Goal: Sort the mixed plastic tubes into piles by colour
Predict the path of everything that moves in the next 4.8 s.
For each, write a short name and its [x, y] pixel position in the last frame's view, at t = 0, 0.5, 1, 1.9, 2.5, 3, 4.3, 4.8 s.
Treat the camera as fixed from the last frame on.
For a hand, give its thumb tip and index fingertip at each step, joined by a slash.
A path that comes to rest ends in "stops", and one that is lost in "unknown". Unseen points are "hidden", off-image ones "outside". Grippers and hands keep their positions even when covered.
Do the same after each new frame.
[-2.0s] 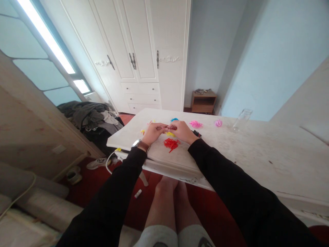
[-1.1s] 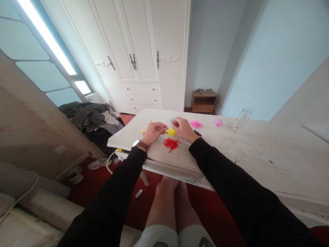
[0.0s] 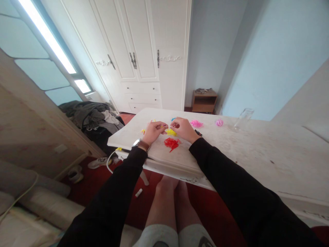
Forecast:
pink plastic tube: hidden hidden [182, 117] [170, 124] [185, 113] [186, 113] [197, 119] hidden
right hand: [172, 127]/[171, 128] [173, 125]/[172, 128] [182, 117]/[181, 119] [171, 127]/[170, 126] [186, 114]/[186, 116] [186, 115]/[186, 116] [197, 120]/[196, 121] [168, 127]/[169, 129]

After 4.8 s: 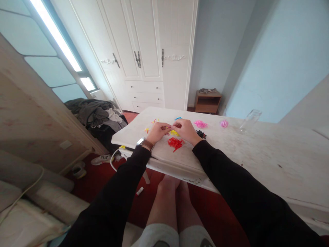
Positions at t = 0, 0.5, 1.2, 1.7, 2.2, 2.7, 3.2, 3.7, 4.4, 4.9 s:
black plastic tube: hidden [173, 125] [177, 121] [174, 123] [174, 124] [181, 120] [197, 126] [203, 130] stops
left hand: [175, 129]/[172, 131] [175, 128]/[172, 129] [171, 127]/[170, 129] stops
right hand: [172, 127]/[173, 129] [174, 124]/[176, 128] [185, 116]/[187, 121] [178, 125]/[177, 123] [179, 124]/[178, 125] [185, 117]/[184, 119] [200, 125]/[202, 128] [206, 131]/[206, 132] [204, 137]/[205, 136] [205, 135]/[206, 135]

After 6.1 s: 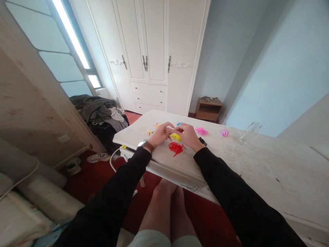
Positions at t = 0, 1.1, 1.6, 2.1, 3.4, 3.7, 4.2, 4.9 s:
small bunch of mixed plastic tubes: [172, 130] [169, 129] [171, 130] [170, 129] [163, 130] [163, 130] [163, 128] [174, 131]
pink plastic tube: [174, 130] [176, 129] [174, 130] [175, 131] [209, 129] [207, 127] [207, 126] hidden
left hand: [176, 132]/[173, 130] [172, 128]/[172, 130] [175, 131]/[174, 132] [174, 130]/[173, 131] [154, 125]/[156, 124] [165, 131]/[164, 130] [163, 130]/[163, 131] [173, 131]/[174, 132]
right hand: [176, 131]/[174, 133] [183, 129]/[181, 130] [177, 133]/[175, 132] [177, 131]/[176, 133] [208, 132]/[208, 132] [209, 129]/[208, 130] [208, 128]/[206, 129] [178, 133]/[176, 132]

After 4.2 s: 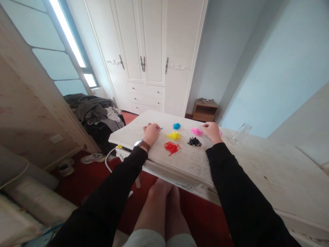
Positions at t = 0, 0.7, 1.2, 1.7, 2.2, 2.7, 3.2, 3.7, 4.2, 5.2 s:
small bunch of mixed plastic tubes: [160, 128] [170, 131] [170, 130] [168, 130] [169, 131] [168, 130] [170, 131] stops
black plastic tube: hidden hidden [172, 130] [175, 127] [173, 130] [184, 122] [189, 125] [196, 135] hidden hidden
left hand: [159, 129]/[160, 131] [169, 131]/[170, 132] [170, 131]/[170, 132] [167, 130]/[167, 132] [169, 131]/[169, 133] [168, 130]/[168, 133] [171, 131]/[169, 133] [172, 133]/[170, 133] stops
right hand: [202, 128]/[201, 129] [173, 133]/[172, 132] [173, 132]/[172, 134] [183, 125]/[182, 128] [176, 130]/[175, 133] [188, 122]/[187, 125] [190, 127]/[191, 129] [198, 135]/[199, 138] [178, 133]/[177, 132] [177, 132]/[176, 134]

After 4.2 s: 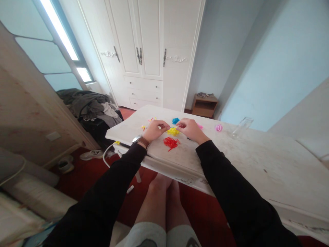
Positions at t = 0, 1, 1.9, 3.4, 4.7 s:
black plastic tube: hidden hidden hidden [165, 126] [193, 118]
left hand: [172, 128]/[169, 129] [172, 128]/[170, 128] [168, 126]/[168, 128] [170, 128]/[167, 119] [156, 123]/[157, 120]
right hand: [177, 128]/[176, 127] [176, 127]/[175, 129] [181, 122]/[180, 125] [169, 126]/[168, 128] [193, 119]/[194, 120]

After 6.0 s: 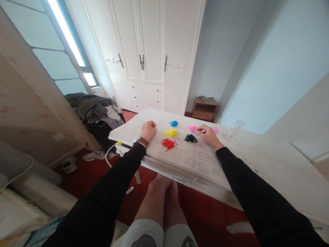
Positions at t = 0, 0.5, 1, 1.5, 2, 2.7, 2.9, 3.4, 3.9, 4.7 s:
few mixed plastic tubes: [155, 124] [158, 123] [166, 127] [166, 128] [166, 128] [164, 129] [163, 129] [164, 129] [161, 127] [162, 125]
red plastic tube: hidden hidden hidden hidden hidden hidden [176, 126] [177, 127] [166, 138] hidden
left hand: [153, 129]/[156, 127] [159, 123]/[157, 122] [167, 128]/[164, 126] [168, 129]/[166, 127] [168, 129]/[167, 129] [165, 128]/[164, 129] [165, 128]/[165, 129] [165, 129]/[166, 129] [161, 125]/[163, 124] [163, 126]/[163, 125]
right hand: [195, 131]/[195, 133] [195, 131]/[195, 132] [173, 128]/[173, 129] [172, 126]/[171, 129] [172, 126]/[172, 130] [176, 123]/[174, 126] [175, 124]/[173, 126] [176, 127]/[173, 127] [166, 133]/[165, 135] [170, 127]/[171, 134]

